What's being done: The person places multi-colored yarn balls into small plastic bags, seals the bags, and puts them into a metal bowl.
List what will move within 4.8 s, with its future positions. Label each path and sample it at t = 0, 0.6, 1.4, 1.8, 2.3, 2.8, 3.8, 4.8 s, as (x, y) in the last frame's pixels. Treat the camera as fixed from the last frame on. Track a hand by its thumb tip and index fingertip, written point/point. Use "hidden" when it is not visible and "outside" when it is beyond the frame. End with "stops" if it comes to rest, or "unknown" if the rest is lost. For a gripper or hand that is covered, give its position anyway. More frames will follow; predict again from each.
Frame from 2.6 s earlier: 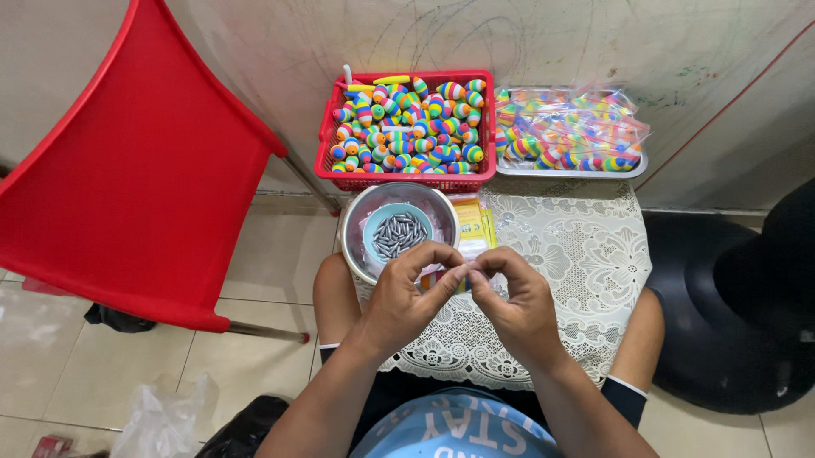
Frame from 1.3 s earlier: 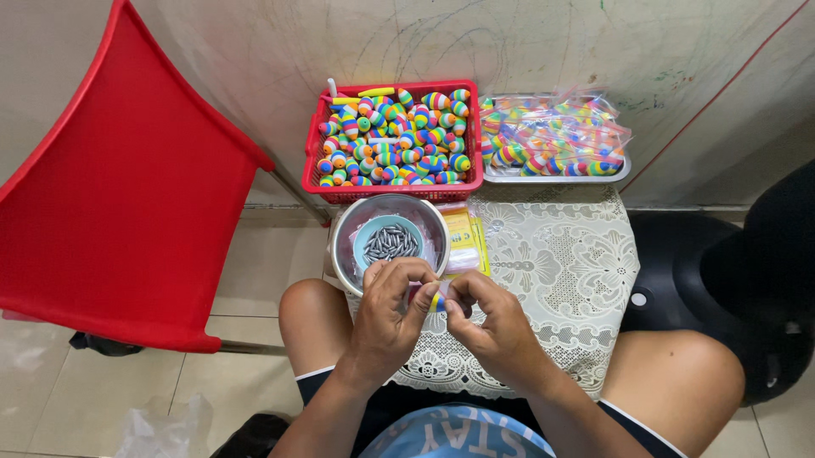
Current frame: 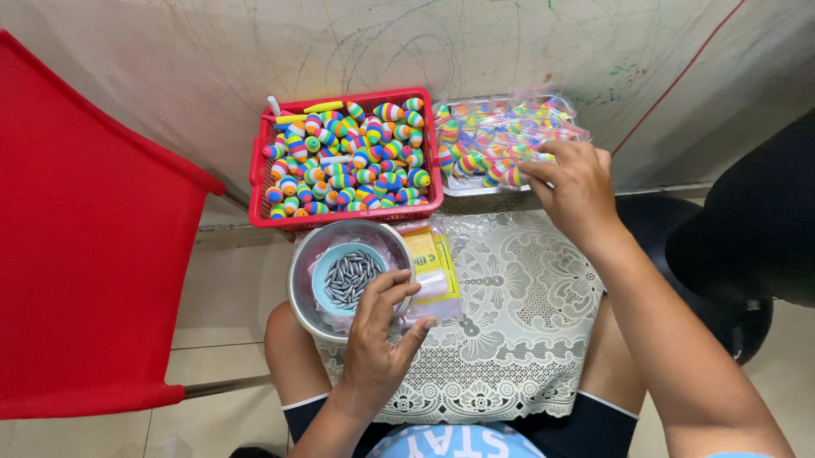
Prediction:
small clear zip bag: hidden hidden hidden hidden hidden (339, 298) (386, 296) (391, 296)
left hand: (428, 318)/(416, 287) (415, 322)/(408, 295) (314, 303)/(299, 283) (313, 300)/(303, 289) (314, 278)/(311, 277) (328, 311)/(312, 285) (314, 277)/(312, 278) (307, 256)/(313, 270)
right hand: (525, 176)/(521, 171) (516, 177)/(513, 169) (529, 169)/(525, 161) (458, 291)/(457, 260) (462, 282)/(465, 261) (468, 280)/(467, 270) (469, 279)/(467, 276) (468, 287)/(464, 273)

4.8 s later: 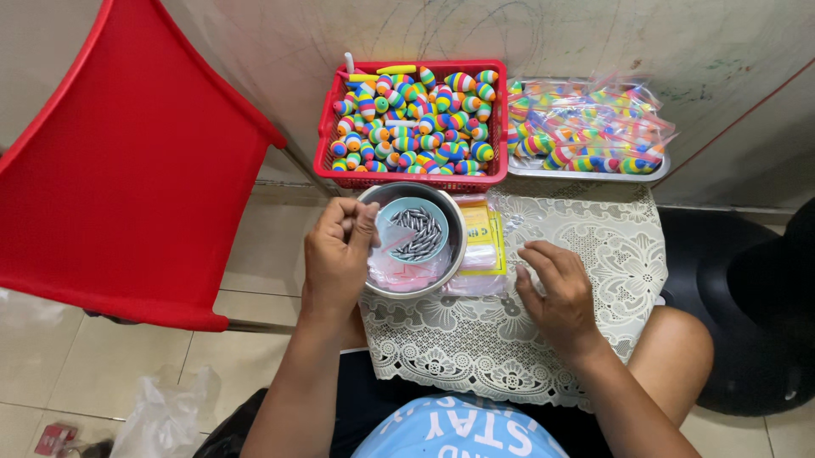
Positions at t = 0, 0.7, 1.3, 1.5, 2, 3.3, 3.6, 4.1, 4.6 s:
small clear zip bag: (444, 260) (460, 270) (470, 278) (473, 281) (482, 288) (479, 294) (487, 319) (485, 321) (494, 319)
left hand: (373, 206)/(375, 221) (431, 246)/(424, 250) (438, 275)/(435, 275) (438, 274)/(438, 280) (497, 315)/(491, 269) (451, 301)/(441, 294) (504, 332)/(499, 287) (501, 335)/(490, 317) (507, 339)/(496, 316)
right hand: (522, 264)/(518, 251) (480, 273)/(464, 265) (493, 266)/(489, 269) (496, 268)/(488, 290) (483, 303)/(489, 309) (511, 312)/(507, 306) (484, 328)/(492, 345) (479, 339)/(483, 339) (492, 336)/(493, 345)

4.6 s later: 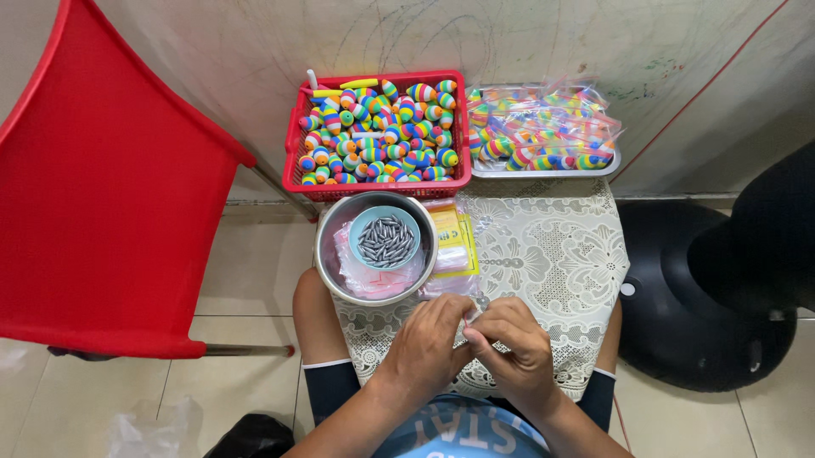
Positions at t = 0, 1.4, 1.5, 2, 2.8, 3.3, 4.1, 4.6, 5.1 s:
small clear zip bag: (469, 316) (459, 290) (462, 290) (464, 289) (407, 307) (400, 310) (378, 288) (377, 283) (391, 212)
left hand: (484, 334)/(471, 312) (362, 291)/(346, 263) (361, 288)/(344, 260) (373, 285)/(363, 257) (422, 321)/(423, 291) (420, 317)/(416, 295) (387, 305)/(386, 277) (388, 298)/(384, 270) (418, 216)/(392, 180)
right hand: (467, 332)/(469, 340) (490, 303)/(483, 293) (490, 303)/(485, 294) (492, 296)/(485, 292) (423, 320)/(415, 312) (425, 319)/(415, 312) (436, 160)/(437, 157) (437, 138)/(421, 129) (441, 183)/(457, 154)

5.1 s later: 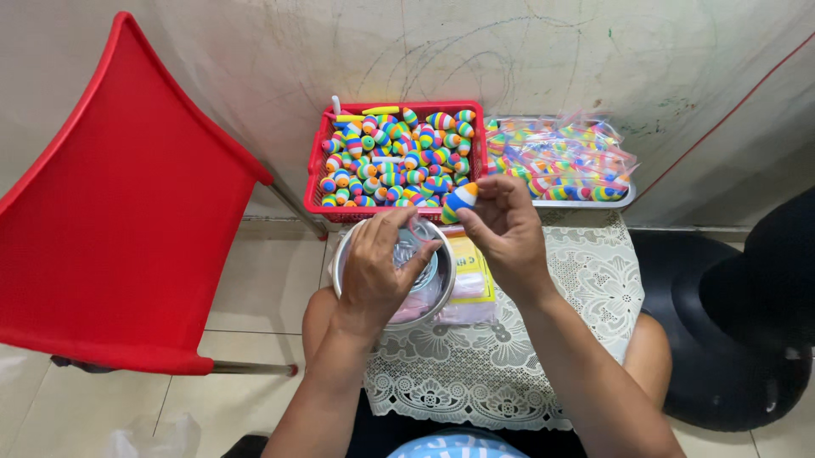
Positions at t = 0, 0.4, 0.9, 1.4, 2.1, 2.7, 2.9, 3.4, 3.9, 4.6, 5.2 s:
small clear zip bag: (414, 239) (450, 238) (459, 262) (460, 271) (468, 298) (466, 305) (464, 316) (458, 322) (461, 324) (458, 324) (446, 313)
rainbow striped oval ball: (460, 200) (477, 219) (474, 251) (448, 272) (456, 298) (460, 305) (460, 318) (452, 324) (455, 327) (453, 325) (428, 309)
left hand: (441, 245)/(416, 208) (474, 252)/(450, 208) (489, 261)/(481, 224) (470, 307)/(451, 254) (485, 314)/(474, 285) (446, 327)/(430, 263) (461, 332)/(464, 309) (475, 330)/(471, 315) (472, 323)/(471, 317) (475, 328)/(470, 321) (435, 301)/(434, 299)
right hand: (463, 212)/(479, 185) (481, 234)/(507, 206) (460, 263)/(492, 246) (485, 279)/(482, 286) (504, 295)/(502, 274) (495, 301)/(499, 301) (486, 312)/(487, 315) (480, 324)/(481, 318) (476, 328)/(475, 324) (474, 328)/(477, 328) (465, 330)/(466, 330)

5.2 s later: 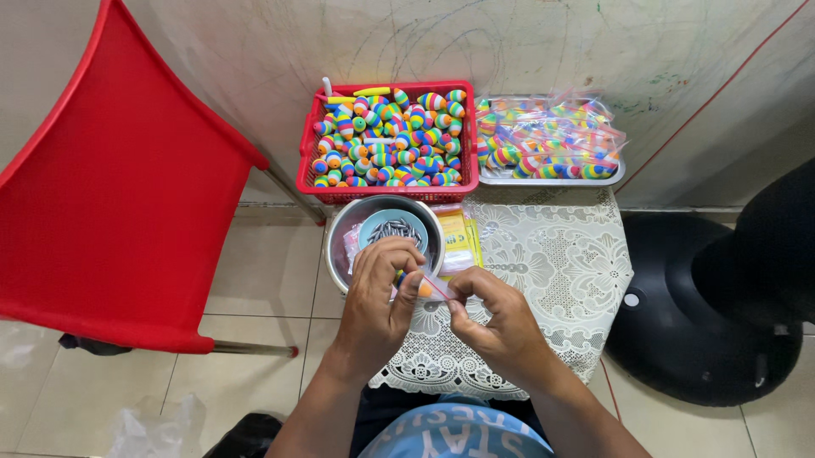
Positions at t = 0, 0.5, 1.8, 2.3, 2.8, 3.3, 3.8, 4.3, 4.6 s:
small clear zip bag: (430, 288) (440, 300) (519, 162) (521, 162) (528, 166) hidden hidden hidden hidden
rainbow striped oval ball: (414, 284) (427, 300) (516, 164) (518, 165) (526, 170) hidden hidden hidden hidden
left hand: (418, 274)/(418, 273) (444, 299)/(437, 294) (358, 274)/(353, 262) (370, 281)/(364, 270) (356, 283)/(347, 266) (371, 281)/(364, 266) (370, 283)/(361, 269) (367, 282)/(359, 268) (363, 286)/(355, 270)
right hand: (451, 305)/(451, 304) (437, 305)/(439, 307) (532, 162)/(535, 174) (536, 169)/(534, 174) (544, 159)/(531, 139) (509, 193)/(523, 185) (512, 197)/(520, 181) (466, 175)/(492, 181) (459, 149)/(480, 175)

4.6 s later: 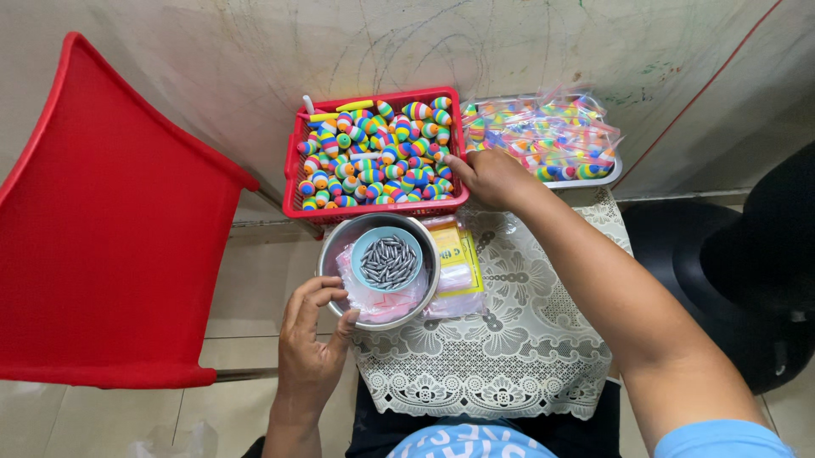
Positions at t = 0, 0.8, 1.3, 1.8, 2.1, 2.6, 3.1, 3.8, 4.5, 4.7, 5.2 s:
small clear zip bag: hidden hidden hidden hidden hidden hidden (338, 257) (437, 305) (445, 290) (439, 293) (446, 294)
left hand: (353, 313)/(344, 296) (338, 311)/(328, 299) (351, 284)/(343, 266) (347, 272)/(345, 273) (354, 281)/(348, 278) (346, 269)/(342, 267) (328, 252)/(327, 267) (422, 293)/(438, 274) (418, 290)/(423, 291) (395, 287)/(417, 291) (367, 280)/(382, 256)
right hand: (445, 158)/(469, 182) (468, 140)/(481, 155) (492, 288)/(479, 285) (486, 306)/(476, 307) (498, 304)/(486, 307) (499, 304)/(488, 308) (503, 302)/(490, 304) (444, 315)/(437, 312) (472, 291)/(468, 286) stops

